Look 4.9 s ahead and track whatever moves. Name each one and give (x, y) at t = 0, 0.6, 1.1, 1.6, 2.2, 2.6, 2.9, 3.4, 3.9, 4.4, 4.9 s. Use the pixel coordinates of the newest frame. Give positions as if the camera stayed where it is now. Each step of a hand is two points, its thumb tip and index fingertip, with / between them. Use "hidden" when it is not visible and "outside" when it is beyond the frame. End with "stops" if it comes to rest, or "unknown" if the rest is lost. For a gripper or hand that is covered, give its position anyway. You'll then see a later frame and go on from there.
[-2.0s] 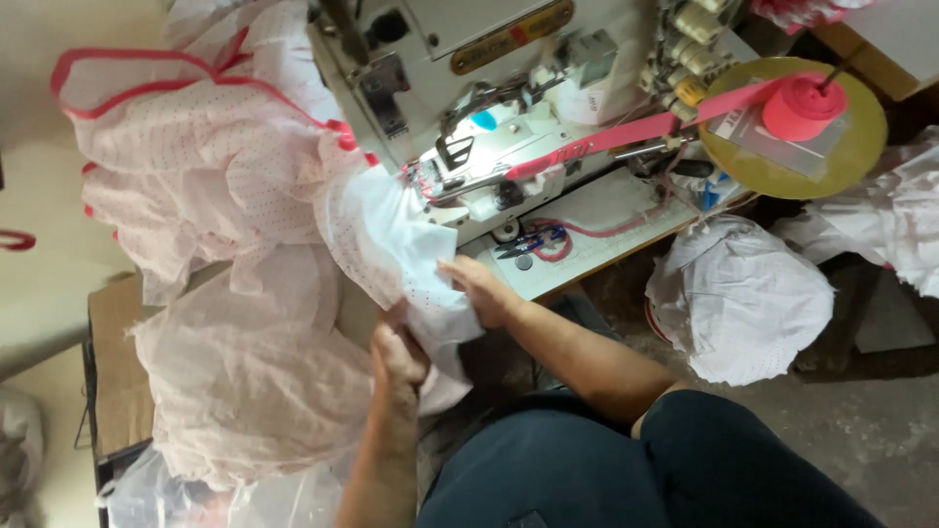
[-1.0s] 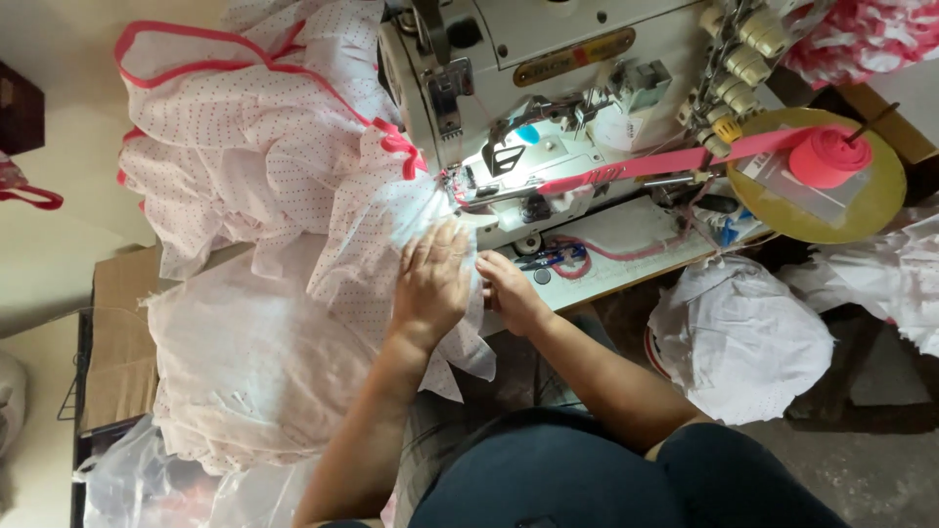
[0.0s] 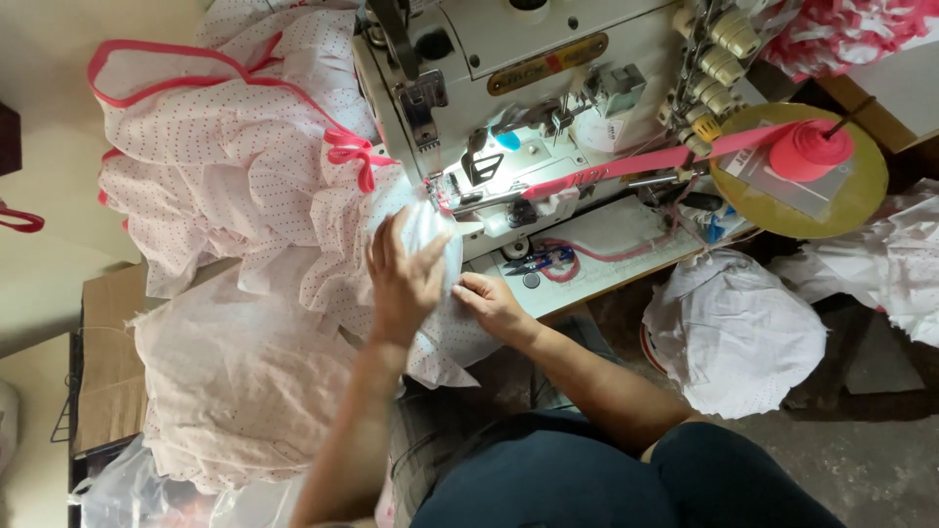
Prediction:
white polka-dot fabric piece: (374, 257) (401, 260) (378, 233) (361, 216) (356, 185) (353, 200) stops
white polka-dot fabric piece: (238, 374) (238, 374) (238, 374) (238, 374) (238, 374) (238, 374) (248, 360) (232, 372) (400, 466) (438, 430) (343, 419)
left hand: (436, 258)/(449, 241) (422, 311)/(439, 291) (433, 260)/(446, 245) (436, 243)/(428, 214) (427, 203)/(398, 178) (341, 273)/(341, 268) (331, 409)/(328, 415) (277, 418)/(247, 390) (403, 438)/(403, 423) (415, 386)/(328, 344) (236, 451)/(253, 432)
right hand: (454, 286)/(452, 298) (478, 257)/(479, 268) (451, 262)/(452, 263) (469, 266)/(466, 270) (460, 297)/(460, 298) (465, 299)/(463, 299) (411, 317)/(407, 316) (278, 381)/(274, 386) (388, 390)/(391, 416) (367, 315)/(372, 330) (350, 350)/(337, 358)

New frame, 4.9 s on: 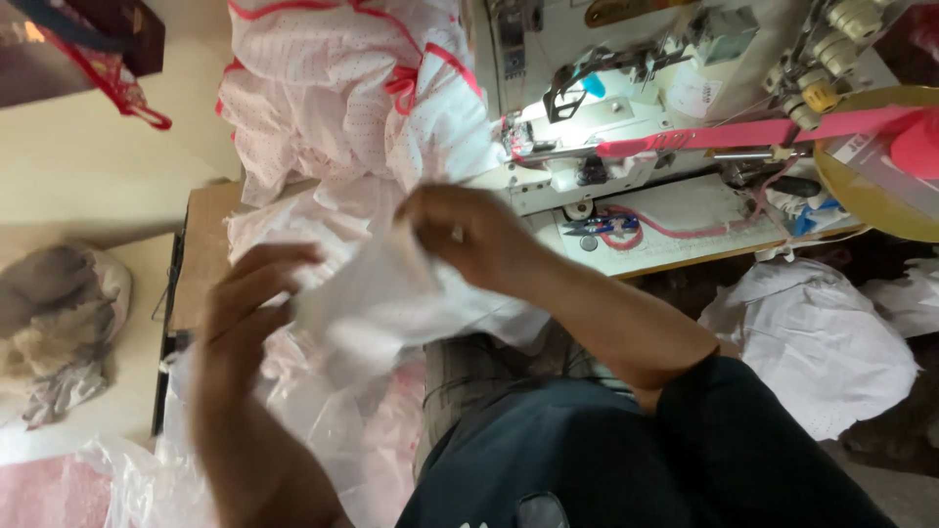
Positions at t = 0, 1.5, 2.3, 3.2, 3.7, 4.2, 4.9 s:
white polka-dot fabric piece: (396, 301) (495, 270) (489, 268) (478, 280) (482, 278) (488, 251) (477, 210)
left hand: (306, 303)/(321, 292) (521, 192)/(516, 158) (514, 195)/(527, 174) (448, 326)/(472, 314) (433, 327)/(457, 316) (430, 319)/(456, 302) (474, 158)/(479, 134)
right hand: (415, 227)/(402, 234) (517, 219)/(510, 219) (507, 207)/(500, 207) (503, 226)/(495, 224) (504, 238)/(502, 215) (532, 238)/(533, 236) (506, 205)/(506, 203)

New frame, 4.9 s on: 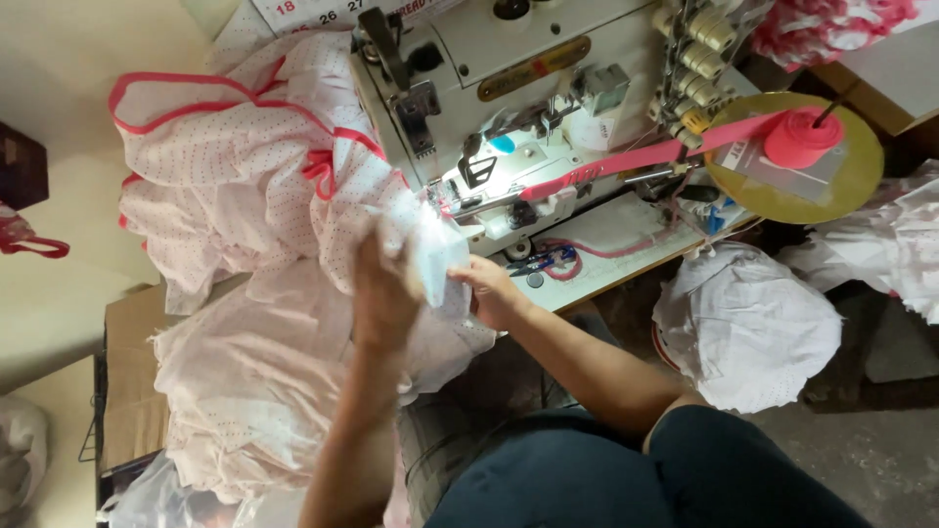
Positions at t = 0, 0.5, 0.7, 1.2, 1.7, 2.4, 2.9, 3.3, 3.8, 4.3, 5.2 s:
white polka-dot fabric piece: (418, 279) (395, 265) (387, 258) (394, 264) (398, 262) (414, 292) (413, 279) (405, 269) (406, 245) (366, 235) (325, 206)
left hand: (402, 238)/(402, 214) (433, 243)/(416, 209) (426, 226)/(407, 198) (426, 236)/(430, 208) (453, 255)/(440, 221) (383, 348)/(378, 356) (421, 355)/(420, 336) (419, 343)/(422, 320) (382, 242)/(396, 243) (434, 247)/(422, 218) (402, 199)/(375, 179)
right hand: (446, 268)/(445, 267) (449, 256)/(445, 261) (448, 268)/(441, 285) (447, 266)/(444, 264) (453, 288)/(451, 289) (458, 296)/(454, 291) (472, 323)/(465, 304) (475, 299)/(481, 304) (471, 250)/(469, 253) (453, 259)/(453, 266) (459, 307)/(465, 311)

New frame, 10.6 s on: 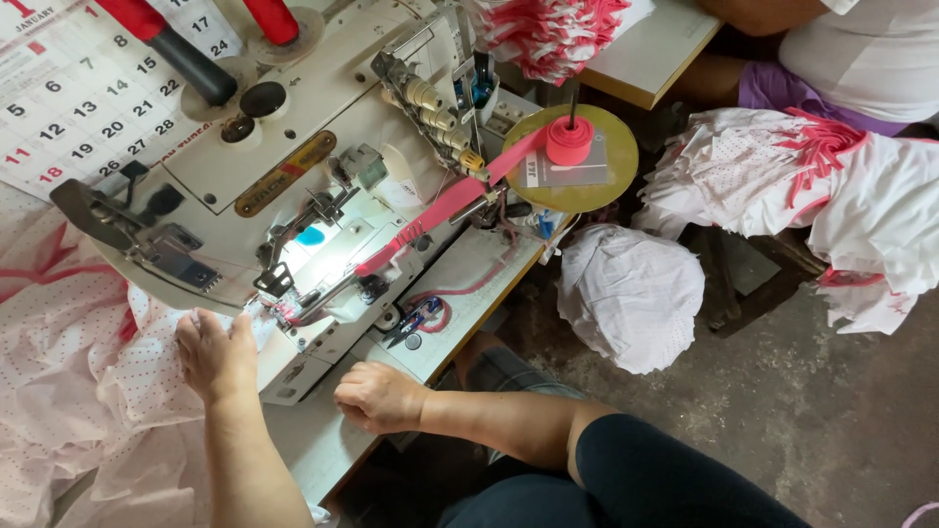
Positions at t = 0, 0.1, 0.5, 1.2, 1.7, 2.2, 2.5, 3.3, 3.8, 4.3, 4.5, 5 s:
white polka-dot fabric piece: (154, 364) (154, 362) (152, 362) (153, 361) (155, 361) (156, 363) (156, 361) (158, 359) (198, 351) stops
white polka-dot fabric piece: (144, 491) (144, 491) (144, 491) (144, 491) (144, 491) (144, 491) (144, 491) (144, 491) (144, 491) outside outside outside
left hand: (238, 318)/(195, 312) (237, 318)/(196, 311) (236, 318)/(194, 312) (236, 317)/(194, 314) (236, 315)/(194, 314) (237, 315)/(195, 314) (238, 313)/(196, 314) (238, 321)/(199, 318) outside outside outside outside
right hand: (342, 404)/(349, 408) (342, 404)/(349, 408) (341, 403)/(348, 408) (344, 402)/(350, 407) (343, 401)/(349, 407) (343, 402)/(351, 407) (345, 402)/(351, 406) (347, 405)/(351, 403) (344, 409)/(347, 412) outside outside outside

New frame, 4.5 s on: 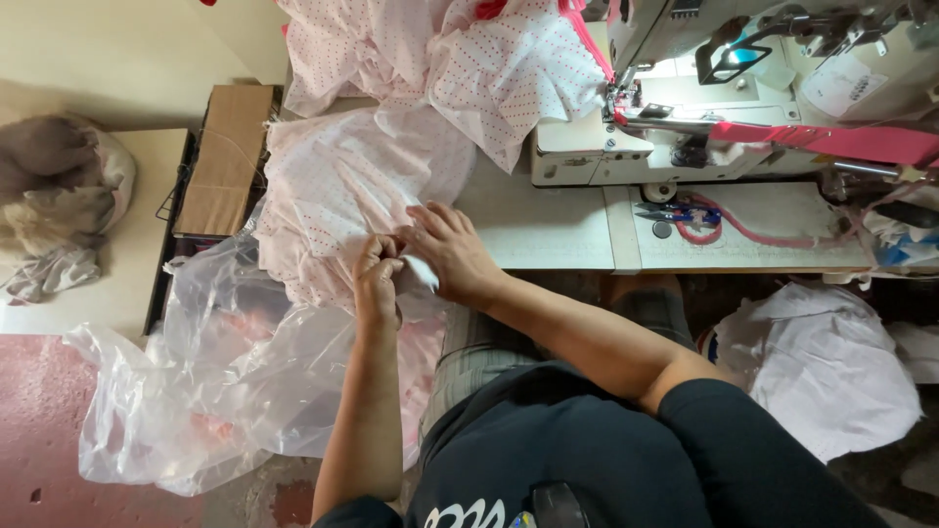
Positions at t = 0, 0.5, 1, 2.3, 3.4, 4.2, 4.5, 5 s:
white polka-dot fabric piece: (364, 198) (368, 204) (372, 204) (376, 195) (400, 202) (624, 384) (558, 260) (528, 253)
left hand: (402, 266)/(401, 257) (420, 270)/(428, 252) (433, 274)/(436, 266) (435, 270)/(452, 281) (384, 283)/(384, 259) unknown
right hand: (413, 259)/(402, 234) (443, 252)/(441, 247) (458, 256)/(451, 260) (460, 268)/(451, 278) (524, 229)/(523, 223) (739, 343)/(728, 349) (609, 127)/(610, 131) (578, 203)/(576, 210)

